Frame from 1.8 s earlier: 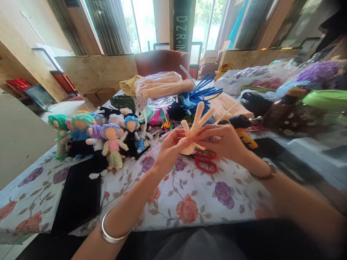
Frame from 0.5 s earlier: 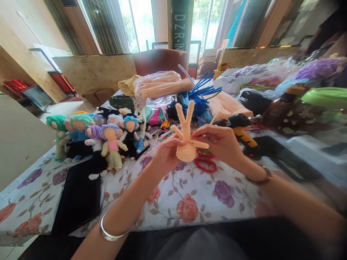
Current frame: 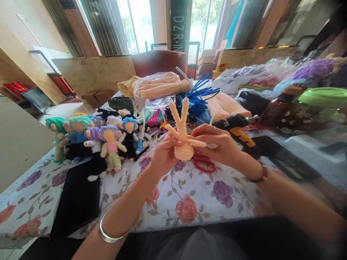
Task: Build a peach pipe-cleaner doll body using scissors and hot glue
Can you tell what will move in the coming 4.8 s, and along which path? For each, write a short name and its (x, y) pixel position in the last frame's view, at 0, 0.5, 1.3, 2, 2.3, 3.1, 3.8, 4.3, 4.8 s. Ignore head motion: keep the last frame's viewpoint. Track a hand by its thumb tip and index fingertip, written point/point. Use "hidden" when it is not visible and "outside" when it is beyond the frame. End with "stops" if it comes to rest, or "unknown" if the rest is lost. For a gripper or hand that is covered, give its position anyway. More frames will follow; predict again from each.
peach pipe-cleaner doll body: (183, 140) (181, 136) (178, 134) (184, 139) (182, 139) (187, 140) (159, 136) (172, 136) (174, 138)
single peach pipe cleaner: (211, 121) (211, 123) (212, 125) (214, 125) (213, 125) (215, 120) (210, 129) (204, 127) (197, 119)
left hand: (183, 144)/(185, 131) (186, 140)/(180, 129) (182, 137)/(175, 128) (189, 142)/(183, 137) (185, 141)/(180, 132) (195, 145)/(194, 134) (157, 127)/(159, 126) (172, 127)/(175, 125) (174, 128)/(178, 131)
right hand: (194, 147)/(187, 145) (189, 143)/(184, 145) (190, 141)/(183, 141) (191, 140)/(187, 143) (190, 141)/(187, 142) (197, 137)/(190, 135) (192, 141)/(189, 147) (197, 139)/(190, 143) (204, 143)/(198, 141)

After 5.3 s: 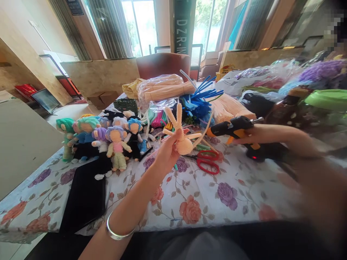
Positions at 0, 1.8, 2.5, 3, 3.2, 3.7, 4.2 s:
black and orange hot glue gun: (239, 126) (230, 126) stops
right hand: (232, 143)/(231, 142) (209, 144)/(223, 153) (209, 144)/(225, 149) (209, 144)/(219, 146) (209, 145)/(225, 148) (210, 146)/(214, 151) (210, 144)/(209, 142)

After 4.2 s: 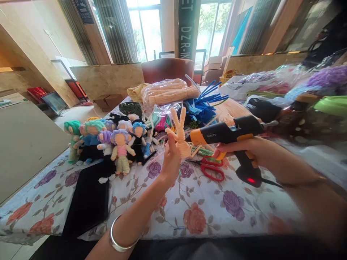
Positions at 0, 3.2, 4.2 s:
right hand: (216, 150)/(215, 148) (213, 150)/(227, 158) (212, 149)/(221, 155)

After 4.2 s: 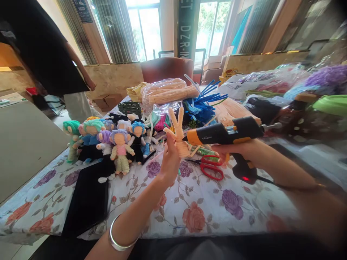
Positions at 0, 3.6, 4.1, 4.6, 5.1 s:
peach pipe-cleaner doll body: (179, 140) (172, 140) (174, 140) (187, 141) (189, 141)
single peach pipe cleaner: (206, 124) (206, 124) (203, 129) (207, 132) (208, 129)
black and orange hot glue gun: (234, 131) (247, 128) stops
left hand: (168, 131)/(184, 134) (185, 142)/(160, 126) (186, 144)/(176, 126) (199, 155)/(191, 127) unknown
right hand: (211, 148)/(220, 155) (192, 145)/(185, 152) (197, 140)/(195, 139) (206, 134)/(206, 141) (198, 146)/(201, 148)

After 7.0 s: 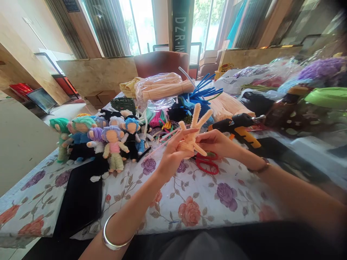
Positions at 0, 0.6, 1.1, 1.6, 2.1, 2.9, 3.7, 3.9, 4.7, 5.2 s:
left hand: (193, 154)/(199, 132) (195, 151)/(201, 133) (196, 146)/(203, 132) (192, 145)/(199, 132) (187, 140)/(189, 125) (190, 138)/(191, 121) (195, 140)/(193, 123) (195, 140)/(193, 124) (196, 141)/(195, 124) (198, 144)/(196, 127)
right hand: (195, 147)/(195, 150) (197, 144)/(205, 153) (203, 144)/(209, 154) (200, 143)/(200, 152) (200, 134)/(192, 137) (202, 136)/(195, 134) (205, 136)/(197, 136) (207, 139)/(197, 136) (210, 143)/(197, 142) (208, 145)/(197, 143)

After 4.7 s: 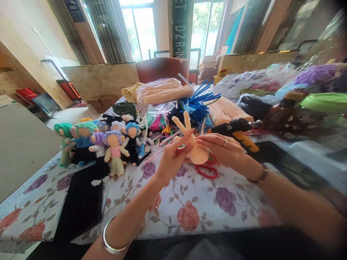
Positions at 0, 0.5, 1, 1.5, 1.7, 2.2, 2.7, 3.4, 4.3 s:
peach pipe-cleaner doll body: (193, 144) (193, 144) (192, 144) (192, 145) (192, 144) (189, 144) (192, 147) (195, 150) (191, 146)
single peach pipe cleaner: (203, 127) (203, 128) (205, 123) (208, 122) (214, 122) (234, 122) (225, 130) hidden (225, 132)
left hand: (195, 146)/(193, 129) (197, 149)/(194, 132) (194, 144)/(187, 124) (194, 146)/(188, 129) (193, 144)/(186, 130) (191, 145)/(187, 132) (195, 149)/(196, 135) (199, 152)/(191, 128) (196, 148)/(159, 117)
right hand: (208, 148)/(195, 146) (206, 149)/(196, 148) (197, 141)/(199, 133) (198, 141)/(196, 144) (202, 141)/(199, 143) (203, 145)/(195, 146) (200, 144)/(195, 149) (207, 146)/(202, 153) (201, 143)/(198, 147)

